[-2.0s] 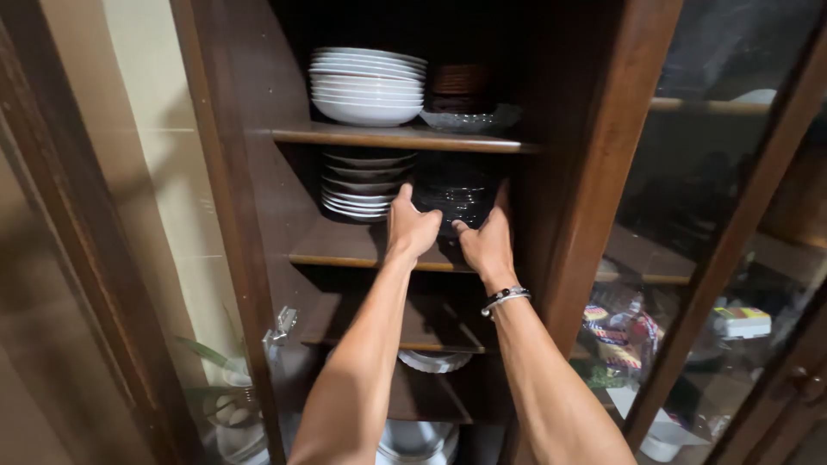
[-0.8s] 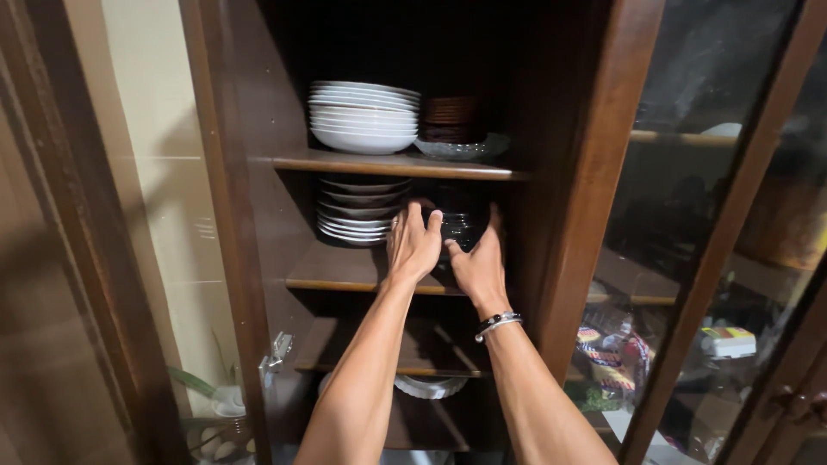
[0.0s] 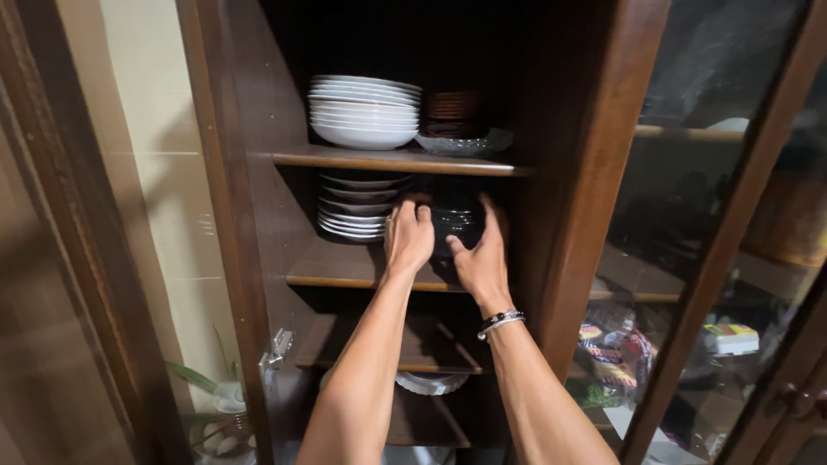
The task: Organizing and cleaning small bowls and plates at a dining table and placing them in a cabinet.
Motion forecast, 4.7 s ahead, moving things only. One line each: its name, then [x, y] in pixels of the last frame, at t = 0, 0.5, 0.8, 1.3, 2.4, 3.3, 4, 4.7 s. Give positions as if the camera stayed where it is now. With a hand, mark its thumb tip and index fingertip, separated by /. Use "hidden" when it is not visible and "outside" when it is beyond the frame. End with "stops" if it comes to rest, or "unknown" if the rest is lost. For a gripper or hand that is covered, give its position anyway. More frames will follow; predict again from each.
left hand: [424, 206]/[420, 204] [419, 206]/[418, 207] [420, 210]/[409, 205] [403, 207]/[401, 206] [428, 245]/[396, 210] [325, 342]/[302, 309] outside unknown
right hand: [448, 236]/[486, 194] [442, 239]/[479, 207] [438, 241]/[461, 236] [435, 233]/[464, 204] [438, 252]/[473, 215] [321, 352]/[306, 304] outside/[178, 463] unknown

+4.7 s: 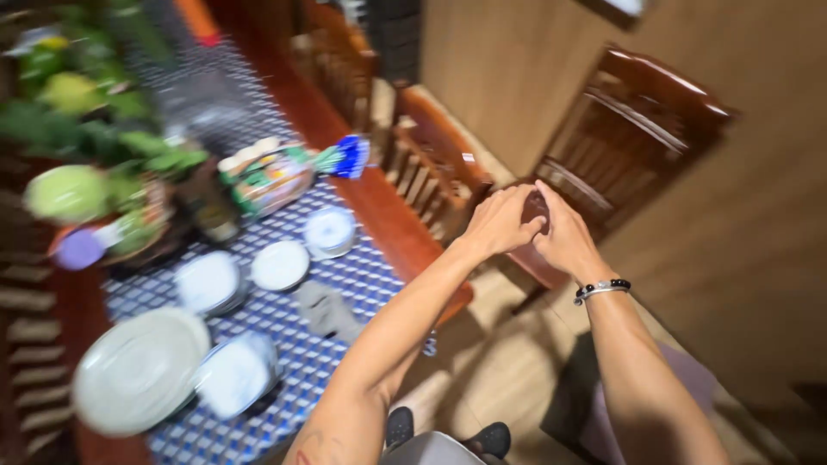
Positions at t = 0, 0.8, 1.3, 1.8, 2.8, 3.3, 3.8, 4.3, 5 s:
stack of square blue-and-white plates: [239, 377] [239, 377] [239, 377] [239, 377] [239, 377] [239, 377] [239, 377] [239, 377] [193, 336]
square blue-and-white plate: [235, 375] [235, 375] [235, 375] [235, 375] [235, 375] [235, 375] [235, 375] [235, 375] [183, 336]
left hand: [541, 223]/[534, 190] [306, 268]/[275, 248] [263, 322]/[232, 308] [184, 363]/[175, 353] [156, 377]/[128, 369] [145, 361]/[137, 340] [139, 359]/[141, 337] [155, 362]/[139, 350] [190, 349]/[171, 343]
right hand: [539, 232]/[540, 181] [312, 270]/[277, 238] [271, 323]/[228, 299] [197, 364]/[152, 340] [178, 380]/[156, 347] [162, 363]/[147, 331] [147, 365]/[145, 333] [167, 362]/[166, 326] [200, 350]/[208, 302]

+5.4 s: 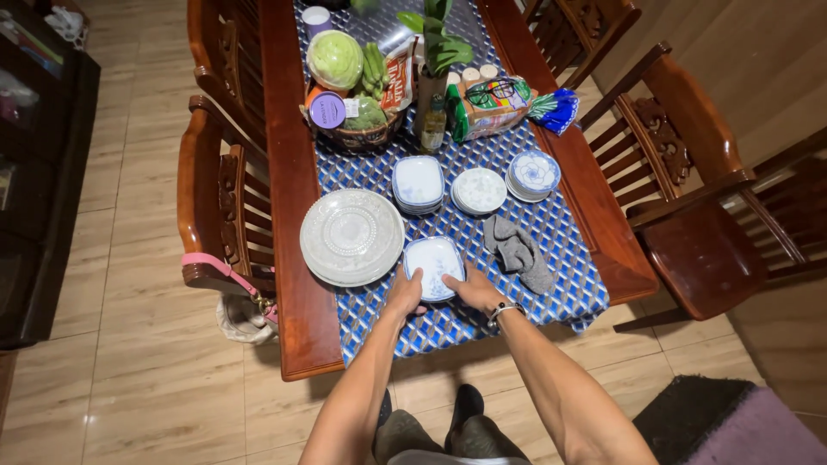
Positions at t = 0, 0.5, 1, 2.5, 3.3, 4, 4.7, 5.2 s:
stack of square blue-and-white plates: [433, 270] [451, 255] [461, 241] [489, 278] stops
square blue-and-white plate: [433, 267] [450, 253] [456, 241] [456, 267] stops
left hand: [418, 268]/[409, 261] [437, 256]/[427, 248] [443, 244]/[429, 237] [457, 265]/[452, 252] [455, 285]/[455, 262] [514, 287]/[513, 277] [557, 306]/[548, 283] [566, 319]/[564, 305]
right hand: [443, 278]/[454, 258] [461, 263]/[464, 246] [468, 248]/[468, 233] [491, 274]/[491, 259] [470, 285]/[464, 264] [518, 294]/[511, 272] [555, 301]/[550, 276] [564, 310]/[552, 296]

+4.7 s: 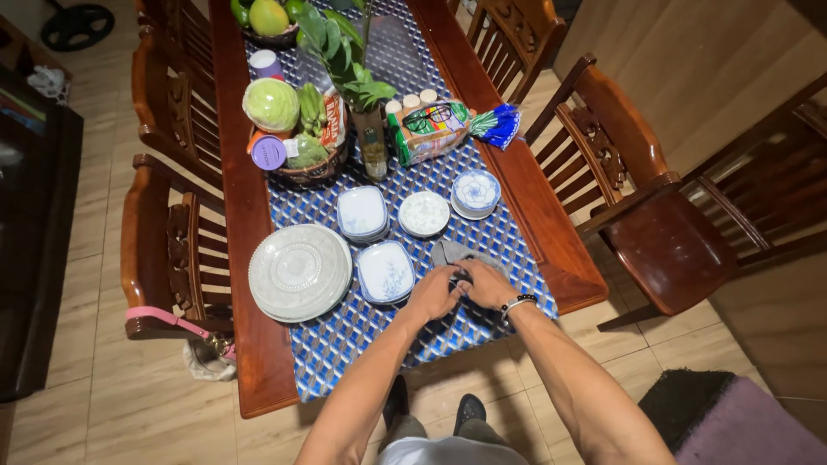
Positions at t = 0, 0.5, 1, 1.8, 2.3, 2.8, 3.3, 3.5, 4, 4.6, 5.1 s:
square blue-and-white plate: [385, 271] [385, 271] [385, 271] [385, 271] [384, 267] [393, 260] [442, 265] [441, 256] [472, 253] [487, 259] [472, 238]
gray cloth: [463, 257] [463, 257] [463, 257] [463, 257] [463, 257] [463, 257] [480, 260] [457, 241] [478, 211] [500, 233] [511, 226]
left hand: [460, 289]/[455, 269] [466, 300]/[467, 288] [441, 286]/[436, 273] [376, 285]/[355, 259] [369, 283]/[354, 254] [371, 257]/[368, 253] [421, 256]/[421, 252] [427, 251]/[433, 241] [450, 239]/[456, 237] [471, 235]/[470, 230] [448, 224]/[446, 223]
right hand: [460, 285]/[457, 263] [465, 292]/[456, 281] [444, 283]/[440, 270] [402, 273]/[413, 248] [407, 280]/[412, 267] [422, 262]/[426, 251] [477, 248]/[474, 239] [447, 268]/[434, 248] [471, 237]/[467, 213] [498, 229]/[494, 226] [516, 215]/[507, 219]

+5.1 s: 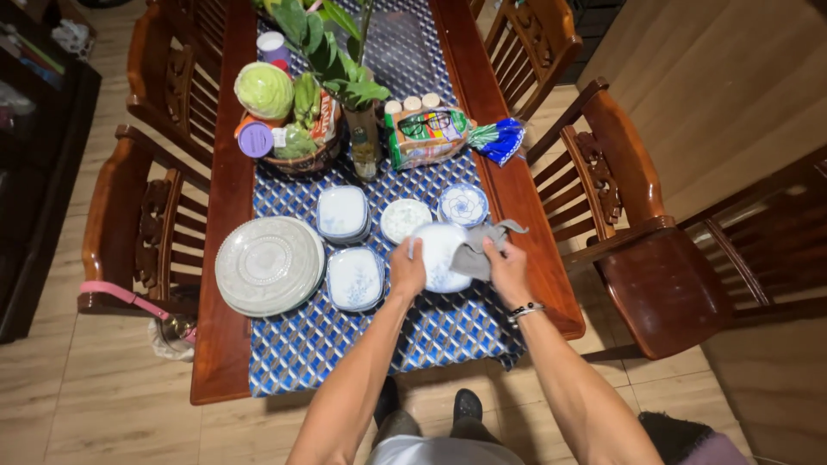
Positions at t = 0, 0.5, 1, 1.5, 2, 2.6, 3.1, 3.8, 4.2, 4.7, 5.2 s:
square blue-and-white plate: [441, 257] [427, 253] [456, 285] [446, 263] [432, 267] [388, 273] [339, 284] [337, 272] stops
gray cloth: [481, 251] [458, 260] [470, 255] [467, 247] [451, 261] [404, 257] [341, 267] [400, 264] stops
left hand: [418, 239]/[417, 237] [406, 252]/[403, 249] [448, 256]/[450, 258] [423, 245]/[425, 244] [409, 253]/[410, 253] [362, 260]/[365, 265] [307, 275]/[300, 275] [356, 256]/[348, 244] [429, 239]/[420, 229] [417, 211]/[419, 204] [386, 218]/[360, 197]
right hand: [486, 240]/[478, 242] [458, 260]/[459, 244] [466, 246]/[458, 241] [464, 249]/[459, 253] [446, 264]/[445, 256] [393, 264]/[398, 259] [344, 289]/[344, 281] [419, 283]/[421, 268] [439, 248]/[442, 236] [422, 225]/[420, 217] [406, 221]/[416, 217]

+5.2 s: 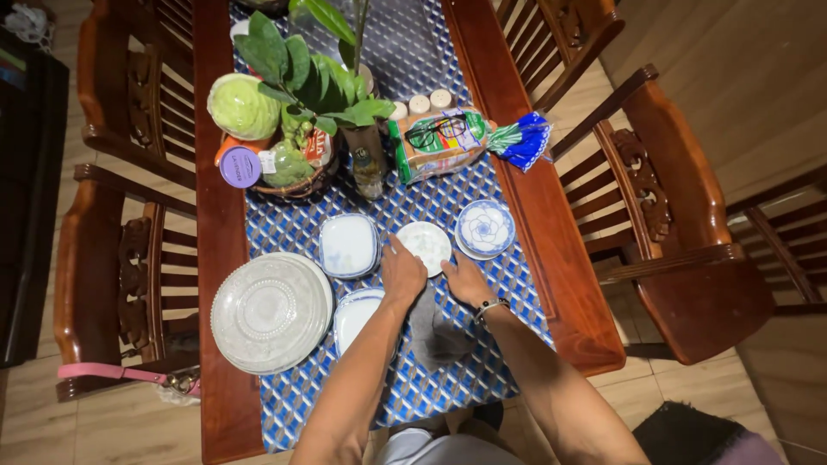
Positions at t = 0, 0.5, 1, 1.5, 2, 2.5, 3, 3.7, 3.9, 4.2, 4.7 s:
stack of small round white saucers: [423, 247] [432, 246] [436, 249] [457, 237] [483, 286] [491, 302] [510, 293] [587, 303] [677, 344] outside outside
left hand: [419, 260]/[386, 235] [424, 252]/[394, 231] [425, 246]/[398, 232] [446, 229]/[432, 214] [479, 278]/[454, 257] [486, 298]/[478, 279] [507, 287]/[497, 270] [590, 299]/[592, 268] [703, 350]/[717, 321] outside outside
right hand: [442, 262]/[450, 251] [439, 258]/[446, 254] [445, 257]/[460, 244] [471, 245]/[479, 237] [502, 291]/[509, 274] [511, 310]/[517, 292] [532, 301]/[539, 283] [624, 325]/[626, 306] [732, 383]/[734, 360] outside outside

